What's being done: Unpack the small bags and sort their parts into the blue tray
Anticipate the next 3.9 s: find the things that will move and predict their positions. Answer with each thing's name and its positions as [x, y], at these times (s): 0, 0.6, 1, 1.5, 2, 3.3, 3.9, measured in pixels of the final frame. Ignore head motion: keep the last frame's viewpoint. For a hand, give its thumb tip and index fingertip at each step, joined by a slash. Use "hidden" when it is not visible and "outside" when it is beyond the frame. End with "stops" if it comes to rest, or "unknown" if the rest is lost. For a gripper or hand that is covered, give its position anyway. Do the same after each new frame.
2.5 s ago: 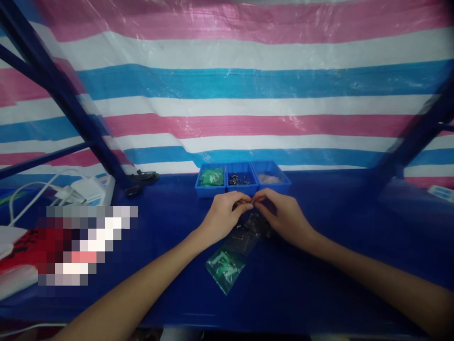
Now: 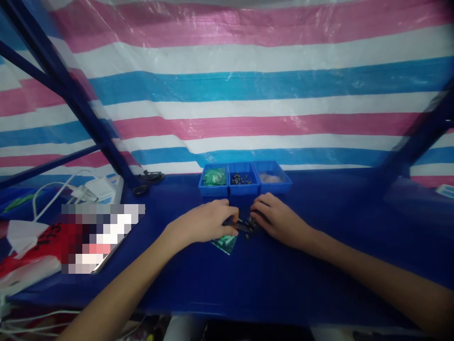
small clear plastic bag: [242, 225] [248, 209] [254, 195] [256, 201] [255, 195] [265, 178] [265, 176]
left hand: [236, 233]/[234, 226] [250, 202]/[249, 207] [246, 195]/[250, 196] [250, 200]/[256, 192] [250, 200]/[254, 192] [243, 202]/[249, 198] [246, 209]/[247, 201]
right hand: [253, 213]/[251, 215] [257, 205]/[251, 207] [264, 193]/[262, 191] [261, 196]/[260, 191] [261, 197]/[259, 198] [274, 181]/[270, 175] [270, 192]/[262, 186]

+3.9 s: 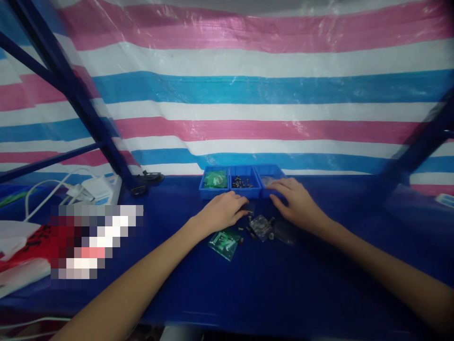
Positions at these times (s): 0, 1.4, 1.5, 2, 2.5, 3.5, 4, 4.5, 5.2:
small clear plastic bag: hidden [253, 209] [254, 208] [261, 202] [262, 207] [261, 202] [261, 202] [262, 199] [276, 181]
left hand: [248, 213]/[249, 205] [249, 213]/[245, 213] [250, 212]/[247, 211] [257, 208]/[263, 197] [254, 208]/[264, 198] [252, 206]/[262, 196] [256, 205]/[261, 198] [252, 205]/[261, 191] [244, 196]/[250, 189]
right hand: [273, 196]/[265, 190] [262, 212]/[256, 214] [263, 211]/[255, 208] [264, 203]/[262, 206] [263, 201]/[268, 214] [268, 199]/[264, 193] [264, 202]/[262, 197] [265, 198]/[267, 205] [282, 180]/[280, 178]

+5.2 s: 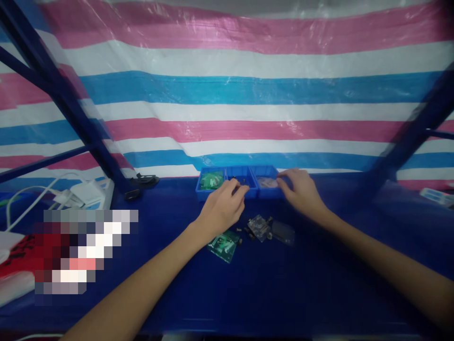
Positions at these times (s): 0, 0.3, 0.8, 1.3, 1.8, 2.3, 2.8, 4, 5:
small black component: hidden [237, 216] [237, 216] [237, 216] [238, 213] [251, 201] [256, 204] [258, 202] [254, 197]
left hand: [242, 197]/[248, 190] [230, 191]/[230, 189] [228, 189]/[233, 189] [228, 189]/[233, 189] [238, 215]/[240, 216] [253, 205]/[252, 202] [258, 207]/[257, 207] [255, 210]/[257, 201] [255, 199]/[250, 208]
right hand: [278, 180]/[277, 178] [267, 196]/[258, 188] [266, 202]/[254, 186] [267, 201]/[255, 187] [259, 216]/[249, 217] [262, 209]/[251, 202] [259, 210]/[256, 212] [260, 207]/[260, 209] [258, 204]/[253, 200]

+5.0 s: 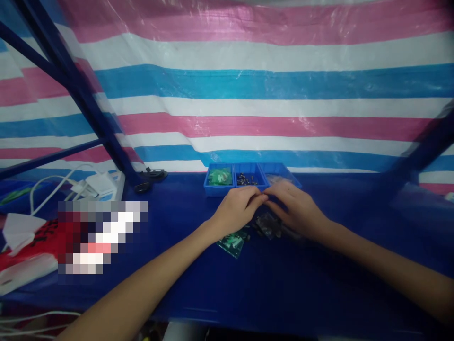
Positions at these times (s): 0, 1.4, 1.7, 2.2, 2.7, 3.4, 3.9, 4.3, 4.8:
small black component: [265, 194] [258, 202] [263, 200] [261, 200] [263, 199] [264, 197] [263, 196] [257, 174] hidden
left hand: [266, 196]/[260, 205] [259, 206]/[259, 202] [264, 201]/[261, 203] [260, 203]/[263, 201] [263, 200]/[259, 204] [263, 203]/[261, 201] [263, 201]/[259, 205] [259, 206]/[252, 206] [265, 217]/[256, 214]
right hand: [269, 201]/[263, 197] [265, 208]/[259, 206] [264, 206]/[261, 208] [264, 202]/[266, 205] [267, 202]/[263, 199] [267, 198]/[265, 199] [269, 199]/[262, 199] [261, 175]/[257, 175] [270, 215]/[271, 219]

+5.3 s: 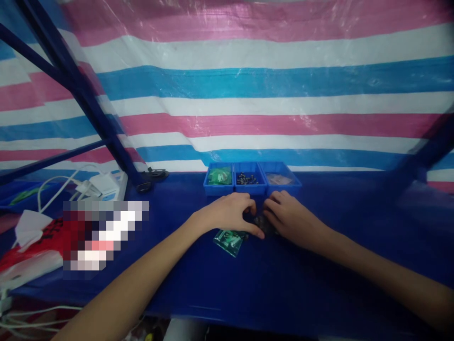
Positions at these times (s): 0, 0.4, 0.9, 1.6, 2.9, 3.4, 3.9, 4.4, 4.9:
small black component: hidden [253, 222] [254, 205] [260, 204] [265, 197] [262, 196] [265, 196] [262, 199] [261, 199]
left hand: [266, 239]/[254, 217] [254, 230]/[251, 225] [255, 208]/[252, 207] [263, 210]/[260, 205] [265, 201]/[265, 200] [261, 198]/[264, 197] [266, 201]/[265, 205] [261, 198]/[260, 207] [261, 203]/[261, 207]
right hand: [267, 211]/[267, 215] [264, 213]/[261, 217] [262, 214]/[258, 215] [265, 205]/[264, 207] [266, 197]/[267, 206] [265, 199]/[263, 203] [268, 196]/[265, 199] [265, 201]/[262, 199] [265, 200]/[262, 199]

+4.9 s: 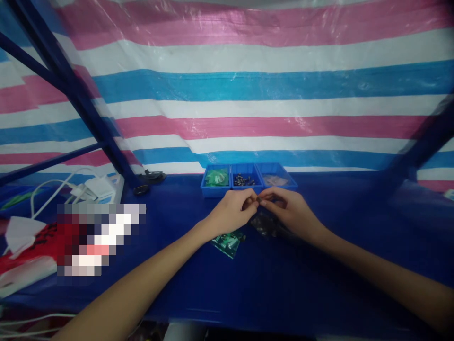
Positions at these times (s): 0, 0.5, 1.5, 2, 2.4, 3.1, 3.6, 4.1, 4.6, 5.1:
small black component: [258, 200] [253, 204] [248, 184] hidden hidden hidden hidden hidden hidden hidden
small black component: hidden hidden hidden [242, 236] [245, 232] [249, 206] [255, 205] [256, 200] stops
left hand: [257, 204]/[257, 208] [251, 204]/[254, 203] [247, 191]/[252, 188] [244, 239]/[241, 221] [248, 237]/[245, 231] [249, 213]/[248, 206] [260, 205]/[254, 202] [255, 206]/[258, 200] [258, 202]/[257, 205] [257, 202]/[257, 203]
right hand: [261, 201]/[259, 200] [261, 211]/[254, 208] [258, 208]/[254, 206] [253, 196]/[251, 196] [255, 219]/[255, 223] [256, 217]/[253, 216] [257, 210]/[256, 210] [261, 202]/[260, 206] [264, 200]/[259, 200] [260, 201]/[258, 203]

